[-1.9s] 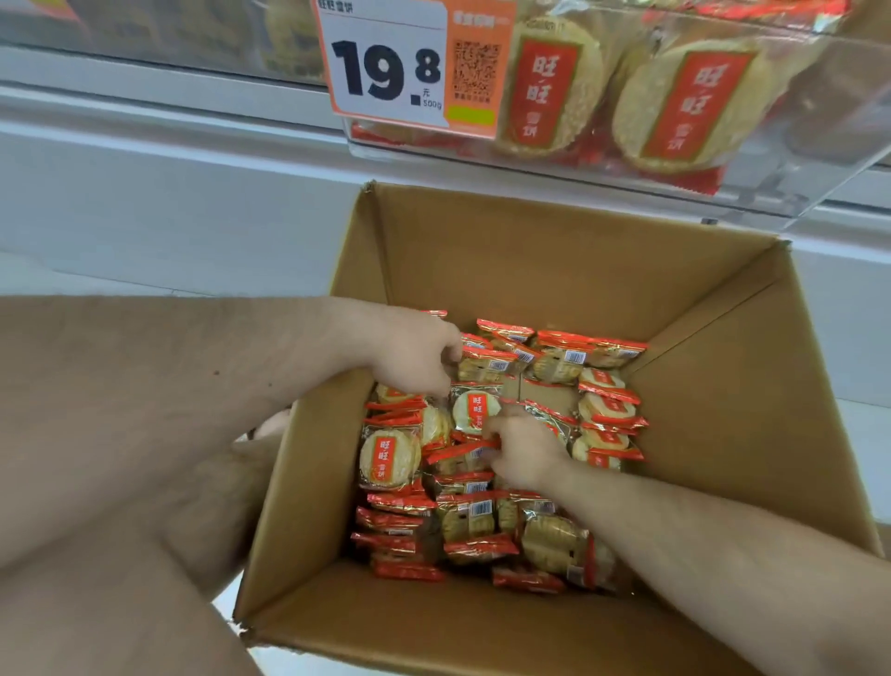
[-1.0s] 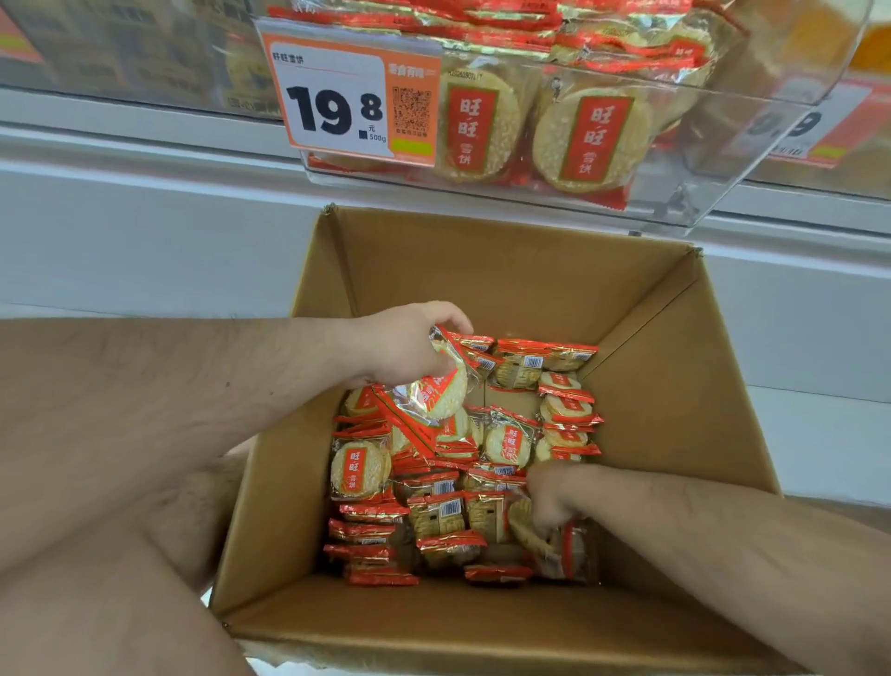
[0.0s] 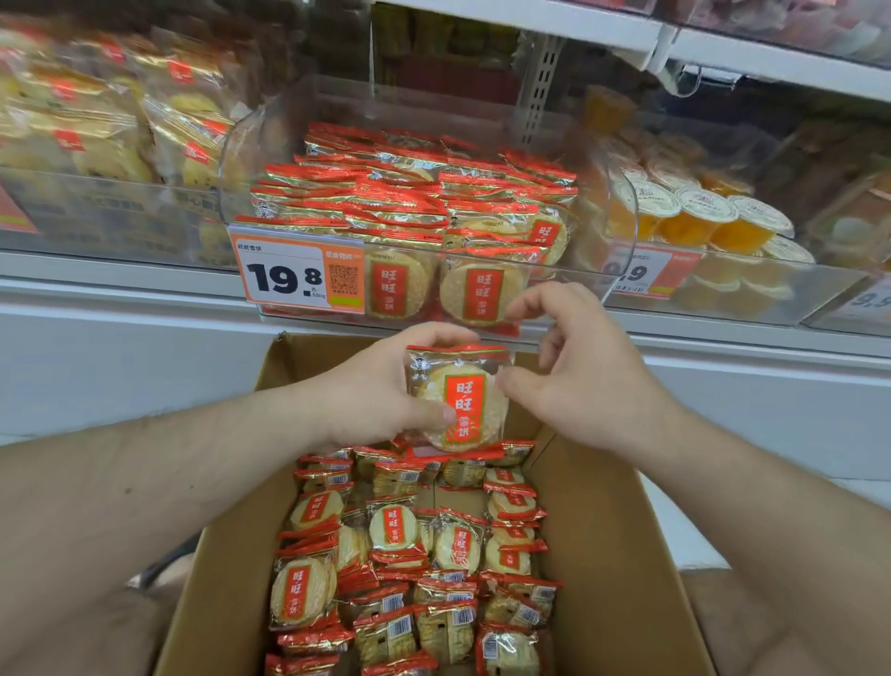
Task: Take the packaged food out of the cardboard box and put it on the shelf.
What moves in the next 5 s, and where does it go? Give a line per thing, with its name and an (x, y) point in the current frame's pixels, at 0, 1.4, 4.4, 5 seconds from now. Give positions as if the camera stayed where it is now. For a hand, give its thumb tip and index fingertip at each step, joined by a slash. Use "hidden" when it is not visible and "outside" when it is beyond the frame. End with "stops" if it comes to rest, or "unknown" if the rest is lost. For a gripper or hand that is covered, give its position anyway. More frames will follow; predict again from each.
red-trimmed rice cracker pack: (452, 407) (577, 213) hidden hidden
red-trimmed rice cracker pack: (461, 401) (569, 210) (549, 260) (549, 260)
left hand: (459, 416)/(483, 336) (447, 363)/(470, 317) (391, 489)/(394, 478) (392, 476)/(414, 445)
right hand: (493, 374)/(502, 320) (560, 205)/(587, 188) (469, 607)/(467, 595) (453, 579)/(472, 543)

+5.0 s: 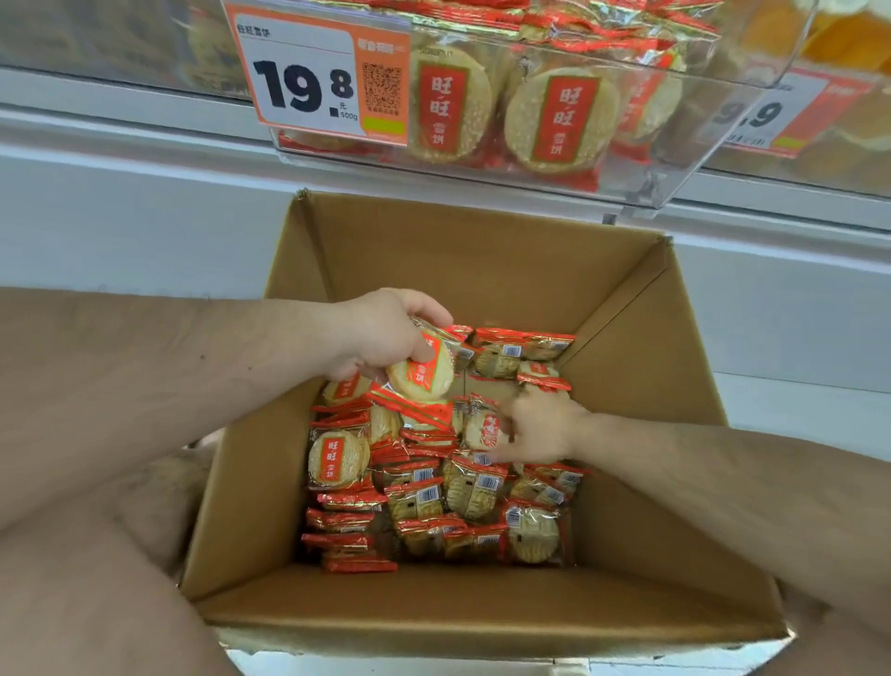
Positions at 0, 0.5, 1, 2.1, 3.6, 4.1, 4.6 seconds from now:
red-trimmed rice cracker pack: (422, 369) (419, 368) (491, 299) (592, 263) (678, 60) hidden hidden
red-trimmed rice cracker pack: (544, 387) (537, 373) (558, 249) (603, 250) (671, 63) (647, 117) (639, 127)
left hand: (430, 355)/(455, 325) (449, 333)/(455, 337) (490, 176)/(526, 257) (600, 245)/(708, 43) (534, 149)/(590, 25) (544, 132)/(572, 66) (560, 93)/(581, 49)
right hand: (486, 460)/(505, 429) (537, 420)/(539, 418) (592, 285)/(611, 299) (580, 255)/(574, 174) (658, 71)/(659, 17) (647, 122)/(667, 14) (654, 117)/(711, 38)

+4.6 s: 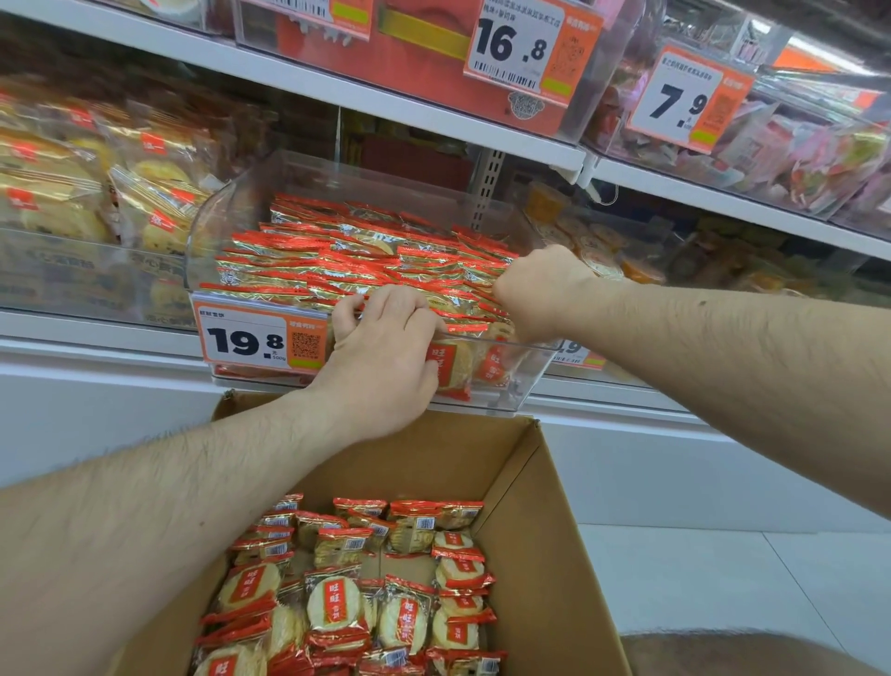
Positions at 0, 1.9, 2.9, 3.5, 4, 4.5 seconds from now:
red-trimmed rice cracker pack: hidden hidden (319, 538) (394, 479) (465, 462) (522, 411)
red-trimmed rice cracker pack: hidden outside (389, 620) (402, 460) (469, 458) (526, 411)
left hand: (430, 351)/(442, 325) (330, 572)/(333, 541) (292, 564)/(348, 488) (367, 501)/(399, 401) (464, 477)/(492, 312) (507, 346)/(526, 306)
right hand: (500, 353)/(525, 311) (401, 655)/(390, 652) (398, 644)/(401, 627) (458, 504)/(441, 492) (461, 494)/(461, 357) (534, 421)/(528, 379)

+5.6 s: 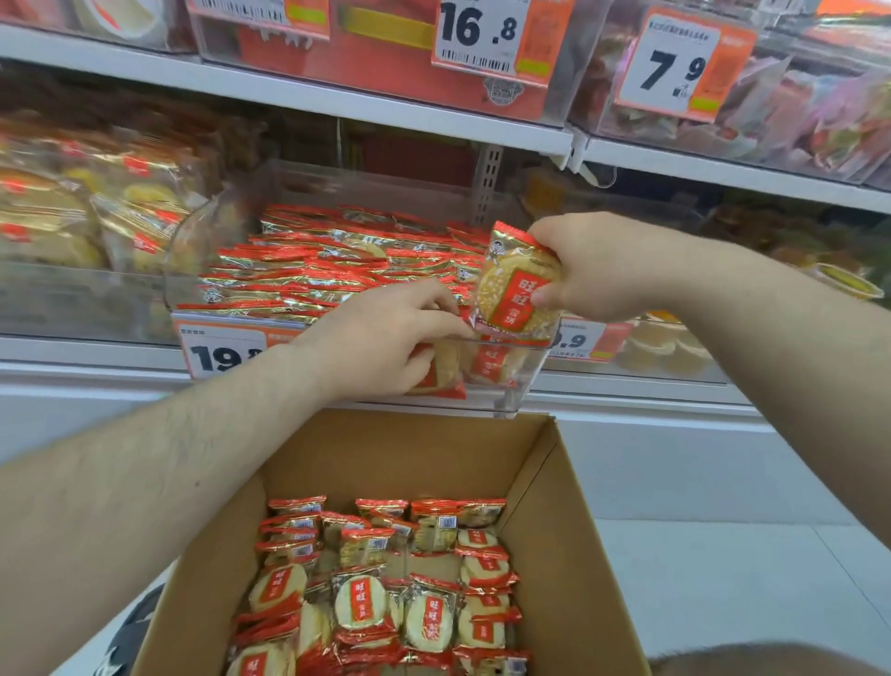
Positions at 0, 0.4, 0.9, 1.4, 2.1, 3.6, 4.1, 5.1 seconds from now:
red-trimmed rice cracker pack: (517, 293) (498, 334) hidden hidden hidden hidden hidden hidden
red-trimmed rice cracker pack: (517, 293) (498, 334) (491, 347) (487, 363) (480, 371) hidden (519, 379) (519, 379)
left hand: (428, 346)/(469, 332) (430, 348)/(459, 316) (429, 349)/(426, 335) (430, 349)/(425, 337) (433, 345)/(427, 336) (383, 341)/(376, 309) (303, 353)/(270, 265) (289, 541)/(307, 507)
right hand: (521, 300)/(532, 272) (498, 333)/(493, 298) (498, 341)/(498, 306) (503, 365)/(514, 353) (479, 376)/(507, 366) (444, 364)/(465, 339) (395, 334)/(412, 331) (293, 607)/(285, 581)

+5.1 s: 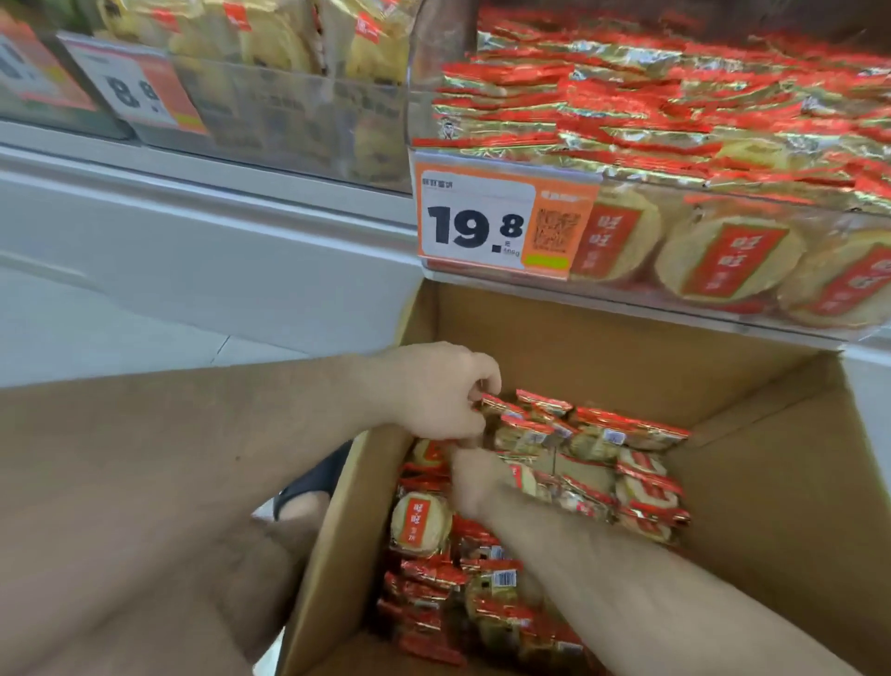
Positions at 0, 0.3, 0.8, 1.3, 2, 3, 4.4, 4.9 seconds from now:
red-trimmed rice cracker pack: hidden (460, 419) (446, 393) (459, 405) (607, 377) outside outside hidden
red-trimmed rice cracker pack: hidden hidden hidden (473, 495) (621, 385) outside outside outside
left hand: (482, 418)/(496, 388) (482, 384)/(463, 366) (455, 385)/(481, 352) (499, 362)/(502, 359) (625, 401)/(686, 279) (445, 34)/outside (491, 9)/outside (645, 303)/(602, 336)
right hand: (457, 472)/(448, 447) (487, 447)/(485, 443) (434, 497)/(463, 484) (471, 479)/(502, 447) (613, 367)/(652, 315) outside outside (637, 171)/(633, 188)

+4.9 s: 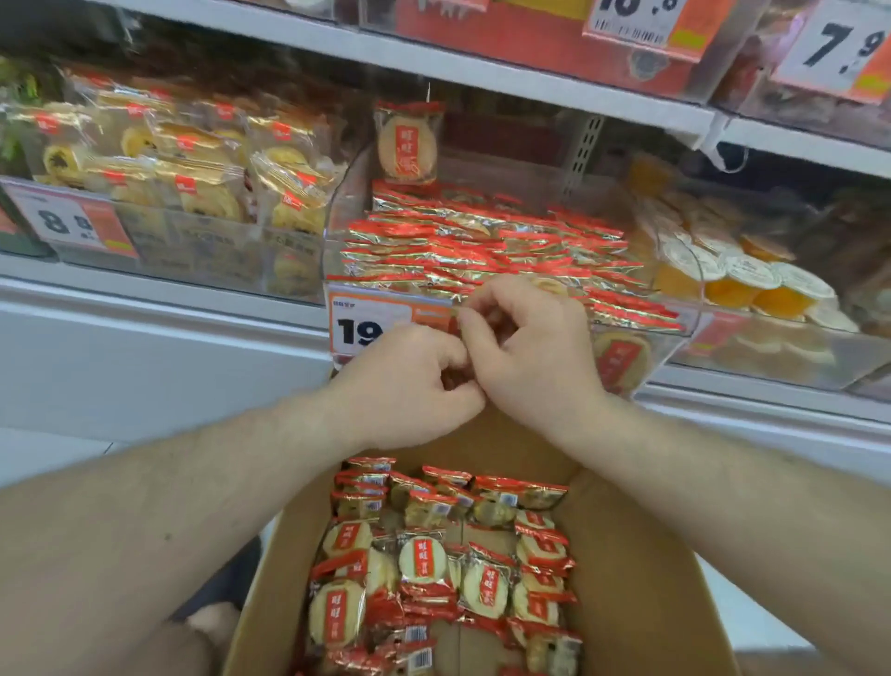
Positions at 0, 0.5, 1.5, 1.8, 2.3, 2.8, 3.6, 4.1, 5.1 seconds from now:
red-trimmed rice cracker pack: hidden hidden (386, 491) (378, 508) (385, 494) (464, 437) (504, 237) (423, 149) (405, 158)
red-trimmed rice cracker pack: (423, 559) (423, 559) (423, 559) (430, 576) (454, 502) (485, 458) (492, 186) (410, 134) (393, 146)
left hand: (484, 385)/(459, 408) (399, 488)/(408, 479) (382, 457)/(406, 451) (375, 481)/(407, 476) (416, 437)/(420, 467) (472, 445)/(482, 397) (401, 216)/(343, 121) (390, 257)/(349, 186) (395, 257)/(349, 181)
right hand: (468, 307)/(468, 317) (438, 552)/(430, 544) (422, 514)/(427, 487) (430, 635)/(444, 555) (458, 554)/(468, 503) (460, 505)/(479, 422) (507, 265)/(506, 264) (424, 155)/(446, 125) (409, 163)/(432, 171)

